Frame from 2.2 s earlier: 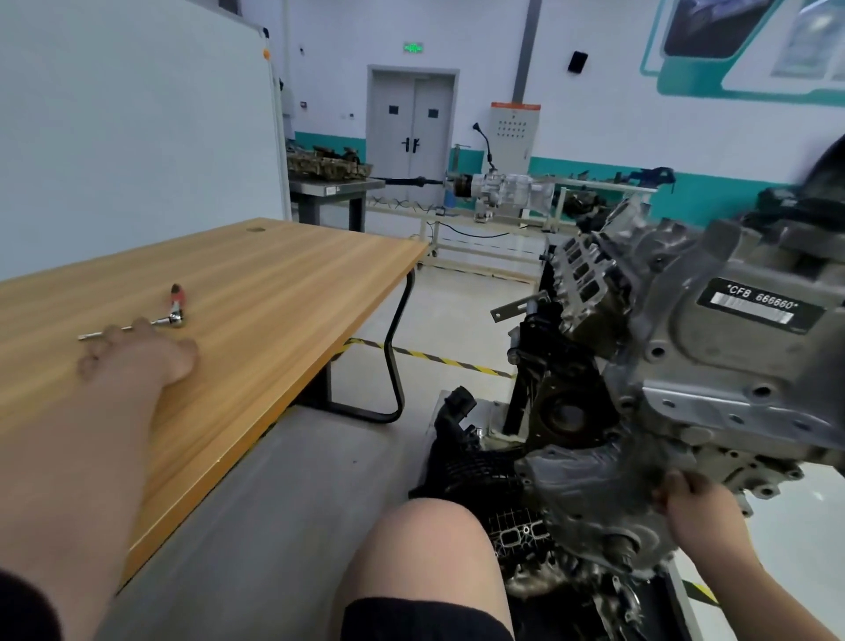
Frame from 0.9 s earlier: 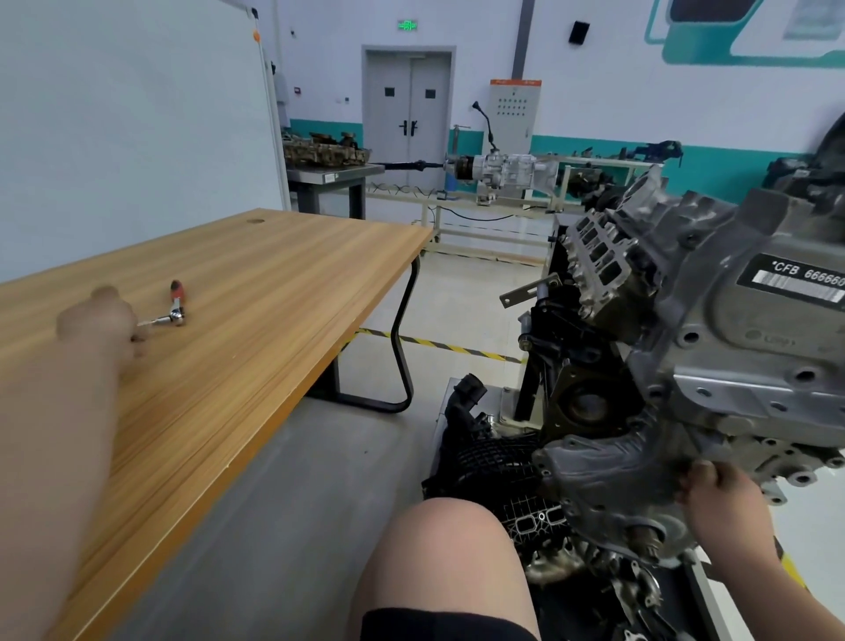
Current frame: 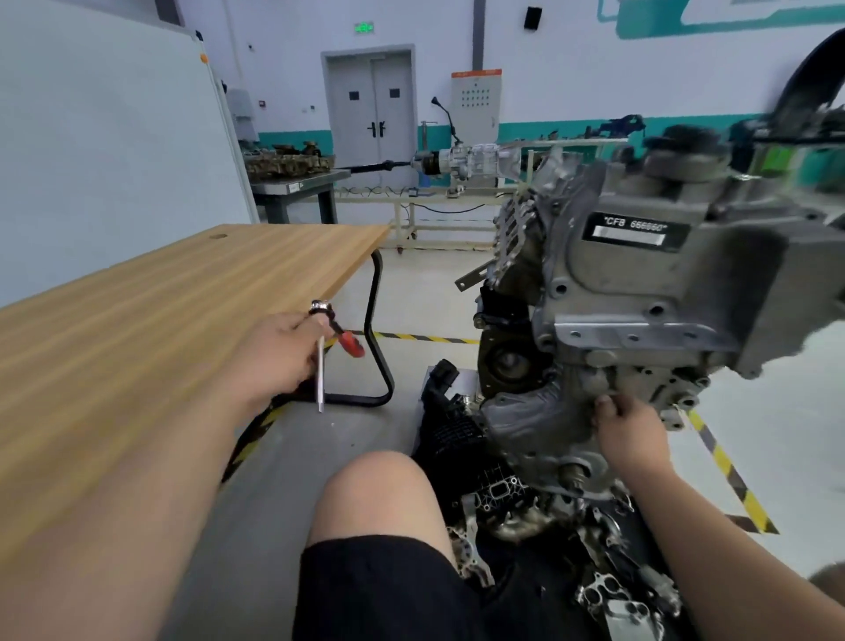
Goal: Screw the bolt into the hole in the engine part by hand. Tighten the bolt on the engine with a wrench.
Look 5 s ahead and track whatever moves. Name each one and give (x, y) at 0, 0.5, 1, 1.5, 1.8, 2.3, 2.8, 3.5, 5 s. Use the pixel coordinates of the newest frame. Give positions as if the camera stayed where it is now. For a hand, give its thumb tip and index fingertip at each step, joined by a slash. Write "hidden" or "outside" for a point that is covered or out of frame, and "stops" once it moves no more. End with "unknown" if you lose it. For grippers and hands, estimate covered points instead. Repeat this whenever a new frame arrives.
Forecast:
red-handled ratchet wrench with extension: (323, 321) (604, 453) (601, 451) (581, 442) (578, 435) (578, 434) (578, 435) (592, 426) (593, 431)
handful of metal bolts: hidden hidden hidden (537, 448) (531, 488) hidden hidden (521, 491) (539, 466)
left hand: (324, 310)/(337, 342) (602, 437)/(601, 459) (616, 412)/(612, 432) (549, 422)/(559, 433) (525, 432)/(545, 438) (523, 430)/(536, 439) (529, 433)/(534, 464) (520, 457)/(537, 461) (538, 443)/(560, 445)
right hand: (602, 398)/(597, 415) (607, 399)/(614, 429) (616, 394)/(617, 419) (618, 387)/(608, 409) (622, 391)/(607, 407) (621, 396)/(605, 416) (622, 396)/(605, 415) (625, 392)/(612, 404) (628, 395)/(612, 411)

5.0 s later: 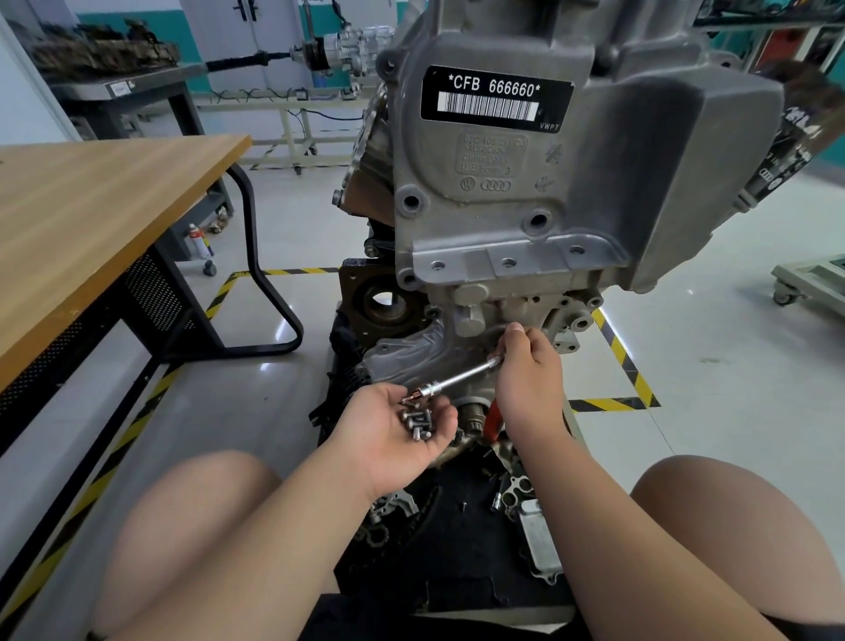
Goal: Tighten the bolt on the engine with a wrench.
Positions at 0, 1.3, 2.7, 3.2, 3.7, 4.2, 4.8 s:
red-handled ratchet wrench with extension: (478, 370) (472, 362) (468, 359) (468, 360) (476, 362) (483, 362) outside
handful of metal bolts: (417, 423) (374, 408) hidden hidden hidden hidden hidden
left hand: (416, 395)/(439, 395) (398, 368)/(410, 392) (382, 358)/(373, 397) (381, 355)/(370, 391) (392, 347)/(365, 391) outside/(582, 7) outside/(508, 25)

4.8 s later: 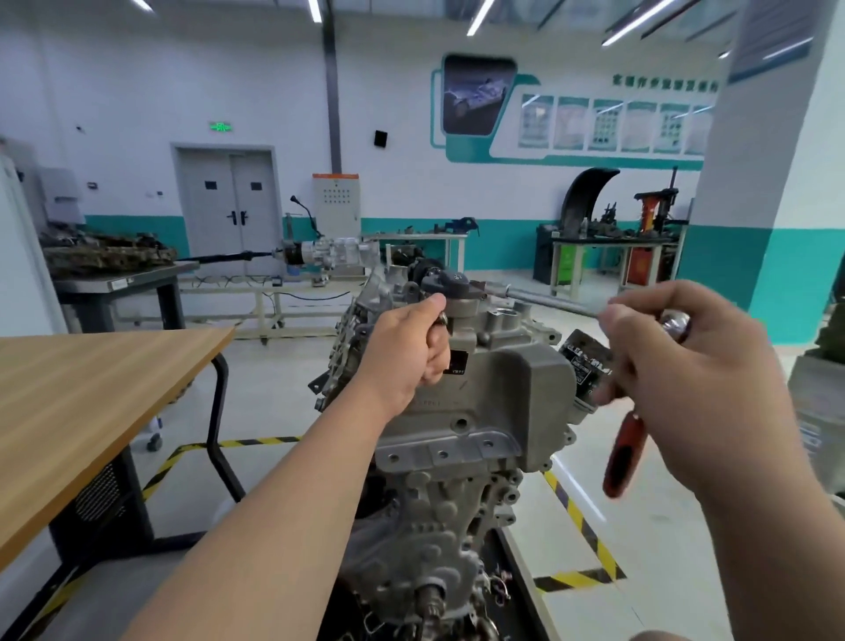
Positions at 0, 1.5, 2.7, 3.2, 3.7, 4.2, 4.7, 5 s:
red-handled ratchet wrench with extension: (640, 412) (547, 380) (454, 385) (430, 385) (397, 424) (418, 325) (410, 385) (413, 381)
single metal bolt: hidden (438, 314) (397, 289) (391, 291) (395, 295) hidden hidden hidden
left hand: (439, 297)/(426, 344) (439, 278)/(426, 330) (418, 315)/(422, 355) (421, 318)/(418, 363) (419, 310)/(429, 353) (420, 301)/(432, 326) (418, 296)/(412, 348) (422, 294)/(423, 332)
right hand: (602, 306)/(599, 309) (546, 385)/(545, 387) (434, 382)/(420, 353) (410, 382)/(393, 353) (422, 334)/(420, 326) (425, 337)/(428, 323) (405, 383)/(409, 321) (417, 363)/(401, 312)

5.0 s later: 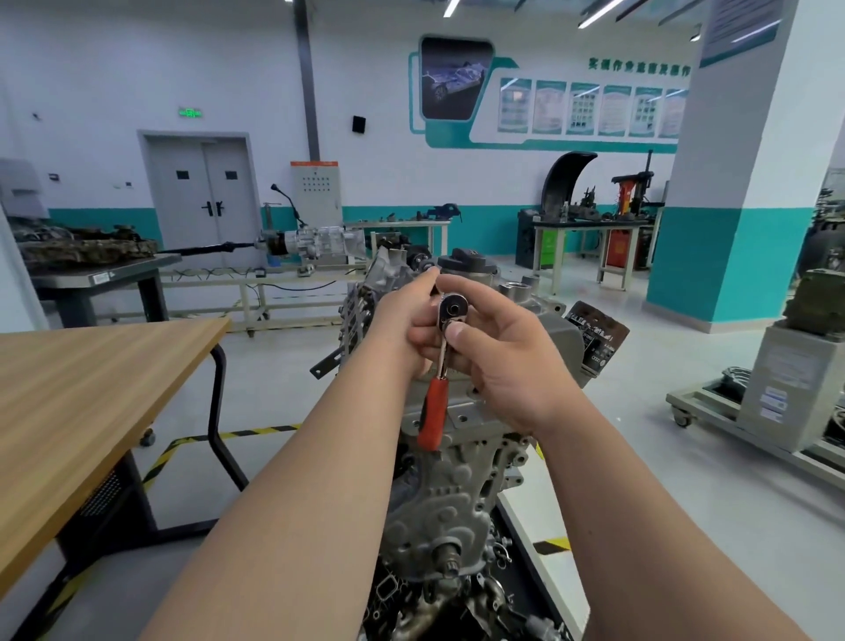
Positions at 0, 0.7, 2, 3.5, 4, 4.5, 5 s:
red-handled ratchet wrench with extension: (444, 346) (442, 342) (582, 302) (431, 362) (431, 362) (431, 362) hidden
left hand: (440, 269)/(443, 305) (439, 267)/(455, 296) (441, 279)/(456, 293) (432, 273)/(471, 294) (443, 270)/(454, 281) (431, 267)/(439, 291) (449, 266)/(453, 275)
right hand: (447, 329)/(431, 283) (432, 328)/(429, 285) (475, 302)/(487, 258) (441, 293)/(420, 332) unknown

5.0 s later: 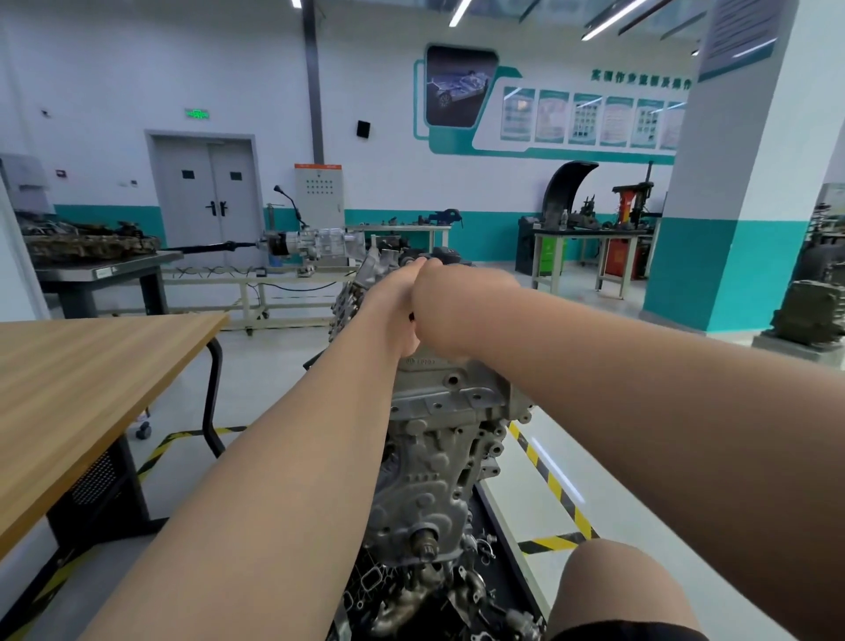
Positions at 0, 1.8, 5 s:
red-handled ratchet wrench with extension: hidden (426, 379) (549, 267)
left hand: (427, 263)/(432, 273) (424, 266)/(440, 279) (428, 282)/(430, 287)
right hand: (427, 307)/(449, 253) (424, 290)/(440, 280) (447, 282)/(431, 256)

